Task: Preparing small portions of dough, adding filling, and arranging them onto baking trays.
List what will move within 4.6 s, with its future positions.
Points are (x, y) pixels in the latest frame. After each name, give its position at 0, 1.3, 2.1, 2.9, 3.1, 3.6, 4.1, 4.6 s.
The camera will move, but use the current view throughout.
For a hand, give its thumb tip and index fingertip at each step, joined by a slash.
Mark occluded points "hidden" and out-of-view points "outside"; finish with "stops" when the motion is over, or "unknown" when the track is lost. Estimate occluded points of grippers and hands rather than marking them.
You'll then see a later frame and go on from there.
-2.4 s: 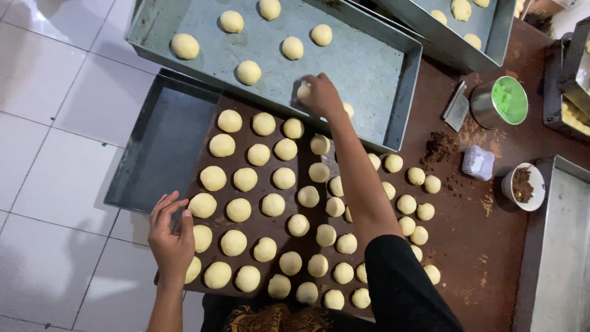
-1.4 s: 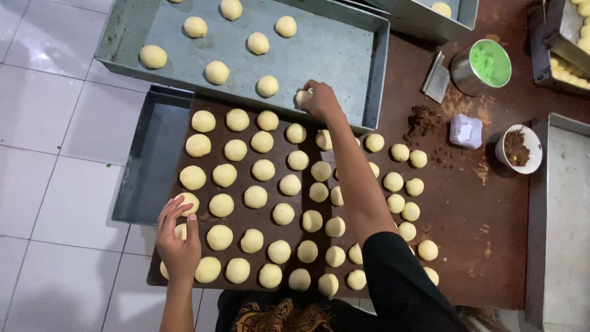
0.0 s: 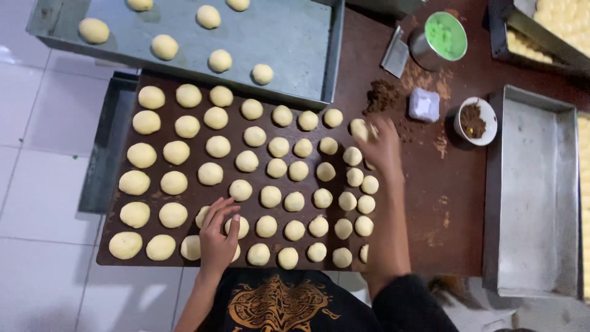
pale dough ball: (360, 130) (290, 78) (286, 74) stops
pale dough ball: (376, 246) (376, 246) (379, 238) (293, 65) (271, 38) (274, 35) (233, 20) (239, 24)
left hand: (237, 216)/(237, 210) (102, 207)/(89, 193) (93, 196)/(97, 195) (174, 188)/(168, 177) (164, 185)/(163, 174) (157, 179)/(158, 170) stops
right hand: (356, 139)/(365, 124) (278, 83)/(285, 61) (369, 236)/(381, 228) (293, 72)/(296, 56) (272, 44)/(276, 31) (275, 43)/(278, 28) (237, 29)/(238, 10) (240, 47)/(238, 16)

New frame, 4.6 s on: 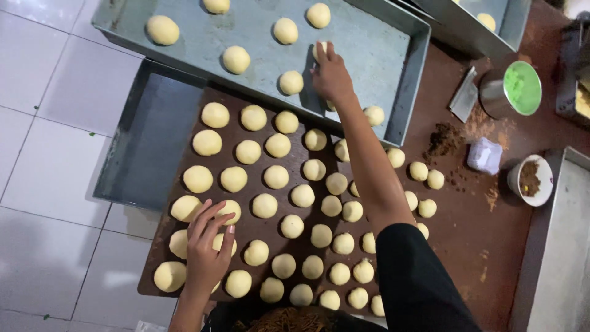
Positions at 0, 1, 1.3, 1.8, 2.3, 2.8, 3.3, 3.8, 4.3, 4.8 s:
pale dough ball: (322, 50) hidden hidden (331, 54) (305, 40) (310, 38) stops
pale dough ball: hidden (413, 232) (415, 236) (384, 95) (350, 58) stops
pale dough ball: (414, 255) (414, 255) (414, 255) (414, 255) (414, 255) (414, 255) (409, 252) (433, 237) (364, 34) (341, 11)
left hand: (231, 227)/(234, 218) (316, 261)/(315, 247) (323, 262)/(322, 249) (337, 145)/(335, 134) (330, 60)/(326, 35) (333, 120)/(335, 102) (340, 272)/(340, 260) (317, 263)/(318, 253) (115, 230)/(117, 224) (58, 257)/(59, 245)
right hand: (314, 72)/(320, 40) (410, 240)/(419, 223) (409, 240)/(416, 225) (376, 100)/(385, 81) (360, 82)/(378, 53) (438, 235)/(440, 228) (396, 261)/(403, 235) (424, 241)/(428, 226) (354, 44)/(367, 28) (333, 18)/outside

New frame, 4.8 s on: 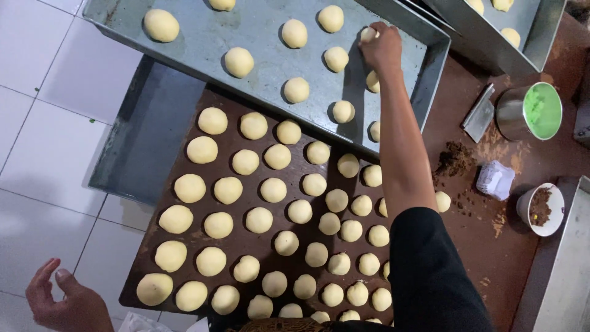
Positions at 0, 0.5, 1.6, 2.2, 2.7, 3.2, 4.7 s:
pale dough ball: (331, 18) (326, 7) stops
left hand: (64, 284)/(65, 271) (72, 269)/(85, 256) (82, 269)/(96, 261) (82, 269)/(95, 262) (86, 272)/(99, 261) (84, 261)/(96, 256) (83, 260)/(89, 249)
right hand: (359, 42)/(372, 23) (320, 15)/outside (353, 50)/(362, 30) (361, 84)/(370, 65) (369, 130)/(378, 110) (350, 121)/(360, 101) (446, 209)/(466, 192)

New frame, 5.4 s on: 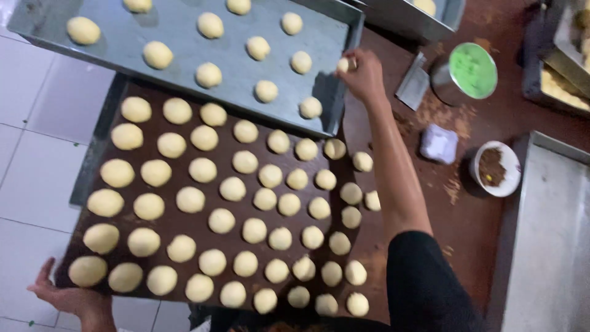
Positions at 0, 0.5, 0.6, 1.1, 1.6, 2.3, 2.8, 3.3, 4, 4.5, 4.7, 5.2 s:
pale dough ball: (265, 90) (265, 90) (265, 90) (265, 90) (265, 90) (255, 89) (250, 95) stops
pale dough ball: (311, 107) (311, 107) (311, 107) (307, 102) (293, 116) stops
pale dough ball: (343, 65) (323, 31) (320, 32) (316, 39) stops
left hand: (32, 291)/(51, 259) (34, 287)/(53, 258) (35, 284)/(55, 257) (45, 287)/(63, 258) (45, 284)/(67, 260) (37, 282)/(63, 264) (44, 276)/(64, 260) (61, 268)/(60, 254) (98, 282)/(109, 271) (20, 230)/(35, 222) (51, 217)/(65, 211) (135, 240)/(134, 241)
right hand: (336, 73)/(347, 59) (316, 46)/(329, 19) (315, 48)/(329, 22) (303, 112)/(310, 89) (296, 89)/(310, 69) (260, 93)/(265, 74) (265, 107)/(272, 81) (416, 226)/(419, 220) (408, 241)/(412, 235) (325, 281)/(320, 275) (262, 314)/(251, 305) (229, 290)/(226, 278)

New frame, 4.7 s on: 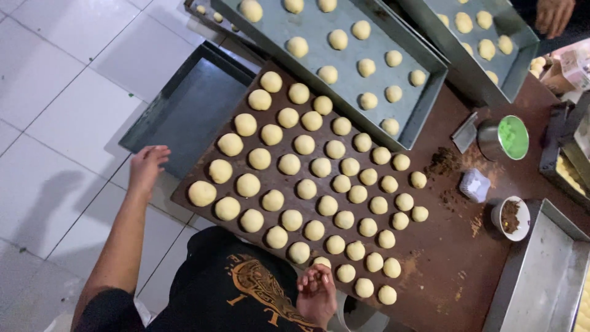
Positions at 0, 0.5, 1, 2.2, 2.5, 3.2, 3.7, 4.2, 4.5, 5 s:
blue-grey baking tray with dough balls: (334, 48) (334, 48) (334, 48) (335, 52) (326, 46) outside outside outside outside outside
left hand: (156, 149)/(163, 149) (184, 198)/(179, 199) (157, 226)/(164, 231) (255, 50)/(259, 52) (241, 47)/(237, 41) outside outside outside outside outside
right hand: (328, 277)/(319, 268) (321, 244)/(316, 235) (316, 166)/(313, 158) (409, 156)/(415, 160) (402, 150)/(409, 149) (347, 72)/(351, 75) (255, 74)/(257, 83) (253, 84)/(255, 88) (239, 59)/(240, 64) (270, 49)/(273, 50)

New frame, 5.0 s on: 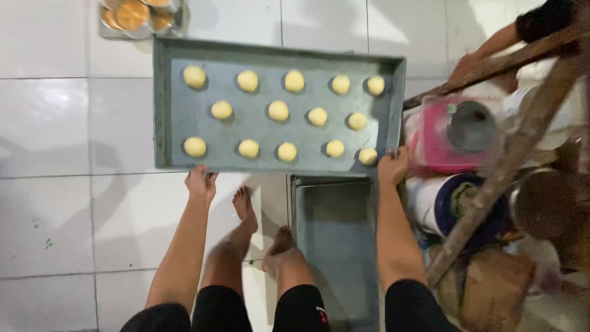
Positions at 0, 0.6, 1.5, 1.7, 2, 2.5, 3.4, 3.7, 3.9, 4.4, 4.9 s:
blue-grey baking tray with dough balls: (278, 109) (287, 80) (293, 85) (296, 80) (298, 79) (262, 100) stops
empty blue-grey baking tray: (339, 244) (339, 244) (339, 244) (339, 244) (339, 244) (339, 244) (339, 244) (339, 244) (339, 244) (335, 250) (350, 285)
left hand: (206, 163)/(204, 160) (229, 118)/(229, 119) (210, 119)/(212, 129) (208, 107)/(205, 112) (211, 108)/(214, 109) (233, 163)/(232, 160) outside outside outside outside outside
right hand: (392, 147)/(397, 146) (376, 117)/(381, 119) (378, 112)/(383, 114) (385, 111)/(388, 117) (390, 106)/(388, 114) (333, 212)/(337, 209) outside outside outside outside outside

